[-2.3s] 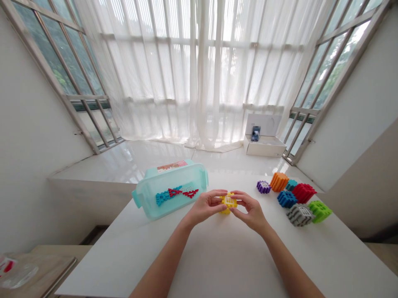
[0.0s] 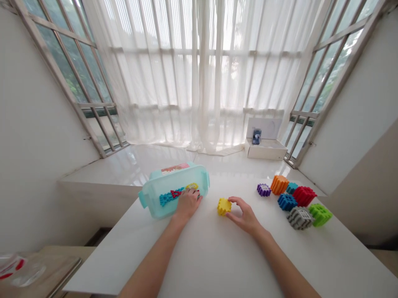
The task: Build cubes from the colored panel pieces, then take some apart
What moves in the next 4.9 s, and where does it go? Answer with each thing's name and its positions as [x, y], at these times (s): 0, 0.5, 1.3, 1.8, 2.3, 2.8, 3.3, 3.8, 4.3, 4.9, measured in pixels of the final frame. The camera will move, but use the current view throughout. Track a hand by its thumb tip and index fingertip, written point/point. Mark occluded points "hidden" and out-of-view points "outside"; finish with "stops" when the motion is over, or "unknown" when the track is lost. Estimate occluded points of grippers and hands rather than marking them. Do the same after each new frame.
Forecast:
yellow toothed panel: [225, 204] [225, 204] [222, 205] [196, 191] [195, 192] [193, 190] [192, 190] hidden hidden hidden
yellow toothed panel: hidden hidden hidden [224, 205] [224, 205] [224, 205] [223, 206] [201, 190] [191, 185] [192, 188]
left hand: [201, 197]/[199, 197] [201, 198]/[201, 201] [221, 218]/[225, 206] [197, 197]/[196, 191] [195, 198]/[195, 191] [195, 199]/[196, 194] [219, 218]/[221, 206] [199, 196]/[198, 192] [190, 190]/[188, 186] [189, 188]/[191, 185]
right hand: [228, 213]/[228, 201] [228, 210]/[228, 201] [226, 216]/[222, 205] [236, 204]/[235, 198] [228, 212]/[228, 201] [228, 212]/[227, 203] [228, 214]/[226, 203] [230, 208]/[229, 200] [227, 214]/[227, 203] [227, 214]/[226, 205]

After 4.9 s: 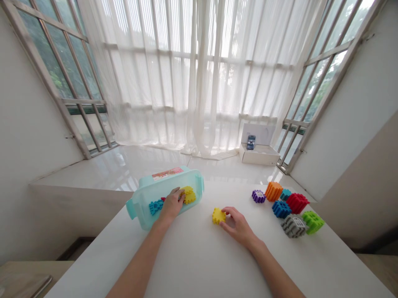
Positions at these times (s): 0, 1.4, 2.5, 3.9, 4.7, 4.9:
yellow toothed panel: [219, 214] [219, 218] [188, 202] [190, 197] [187, 195] [187, 195]
left hand: [183, 194]/[185, 191] [217, 231]/[218, 218] [184, 205]/[182, 200] [195, 200]/[192, 204] [212, 229]/[214, 217] [211, 231]/[214, 219]

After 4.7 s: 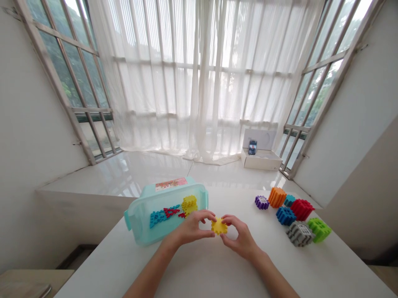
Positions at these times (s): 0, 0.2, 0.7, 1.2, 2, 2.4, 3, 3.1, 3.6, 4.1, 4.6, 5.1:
yellow toothed panel: [219, 225] [218, 227] [205, 228] [188, 205] [190, 205] [192, 208] [192, 207] [193, 210] stops
yellow toothed panel: hidden hidden [221, 225] [221, 225] [220, 225] [222, 225] [220, 227] [218, 227] [214, 231] [189, 197] stops
left hand: [216, 236]/[217, 223] [214, 238]/[217, 226] [200, 235]/[201, 227] [184, 204]/[182, 201] [190, 206]/[186, 204] [193, 217]/[191, 211] [196, 213]/[193, 209] [204, 218]/[201, 215] [213, 239]/[213, 231] [188, 200]/[187, 200] stops
right hand: [224, 235]/[223, 224] [223, 236]/[223, 226] [219, 240]/[219, 225] [222, 235]/[220, 227] [222, 235]/[220, 230] [224, 233]/[222, 226] [224, 234]/[222, 225] [223, 234]/[221, 224] [220, 238]/[219, 226] [221, 237]/[219, 230] [221, 237]/[219, 232] [222, 237]/[219, 234]

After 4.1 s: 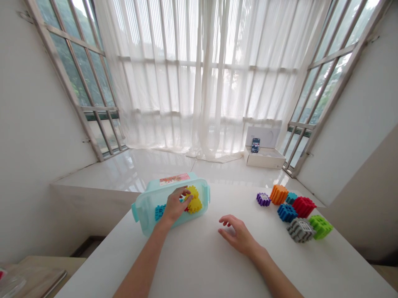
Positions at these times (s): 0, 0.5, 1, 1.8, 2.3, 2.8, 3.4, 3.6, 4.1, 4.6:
purple panel with white label: [264, 197] [264, 197] [264, 197] [264, 197] [260, 198] [260, 198] [238, 213] [224, 222] stops
left hand: [191, 195]/[189, 195] [190, 199]/[193, 196] [190, 197]/[191, 197] [196, 210]/[197, 204] [201, 208]/[203, 206] [202, 209]/[204, 207] [217, 222]/[219, 219] [223, 230]/[224, 222] stops
right hand: [221, 231]/[220, 224] [222, 230]/[220, 226] [222, 231]/[220, 228] [225, 226]/[223, 220] [256, 199]/[261, 192] [259, 200]/[262, 196] [238, 220]/[236, 211] [226, 232]/[223, 221] [225, 235]/[224, 223] [224, 236]/[225, 217]

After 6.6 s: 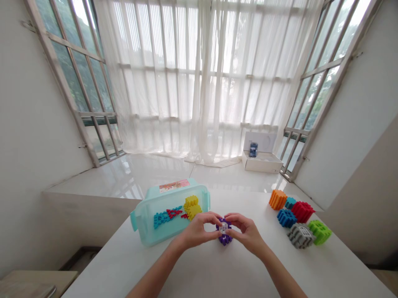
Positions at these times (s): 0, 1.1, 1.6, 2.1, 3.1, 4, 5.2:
purple panel with white label: [224, 226] [181, 206] [180, 210] stops
purple panel with white label: [225, 238] [225, 238] [225, 238] [225, 238] [225, 232] [186, 219] [181, 220]
left hand: [222, 235]/[222, 229] [183, 210]/[179, 205] [181, 212]/[181, 208] [179, 212]/[180, 207] [214, 236]/[216, 233] [185, 225]/[184, 218] [184, 226]/[184, 221]
right hand: [227, 232]/[225, 222] [232, 213]/[231, 217] [225, 241]/[222, 225] [229, 249]/[223, 222] [230, 245]/[225, 226] [227, 235]/[224, 222] [229, 243]/[225, 227]

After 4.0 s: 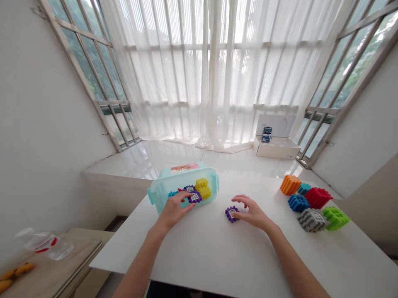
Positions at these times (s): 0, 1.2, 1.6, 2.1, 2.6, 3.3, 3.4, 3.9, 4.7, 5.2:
purple panel with white label: [233, 213] [233, 213] [232, 214] [232, 212] [217, 205] [191, 196] [192, 195] [192, 196] hidden hidden
purple panel with white label: hidden hidden hidden hidden [232, 215] [232, 215] [232, 215] [229, 218] [191, 192] [191, 192]
left hand: [195, 203]/[193, 197] [194, 204]/[194, 200] [217, 222]/[220, 214] [230, 226]/[231, 211] [215, 213]/[216, 206] [191, 202]/[192, 199] [191, 202]/[192, 198] [228, 226]/[230, 220] [192, 188]/[193, 189] [195, 189]/[197, 187]
right hand: [233, 215]/[231, 202] [236, 221]/[232, 207] [234, 223]/[231, 208] [234, 221]/[231, 207] [230, 221]/[228, 202] [236, 225]/[231, 206] [236, 226]/[231, 207] [232, 224]/[230, 215] [231, 219]/[229, 213] [271, 201]/[269, 197]

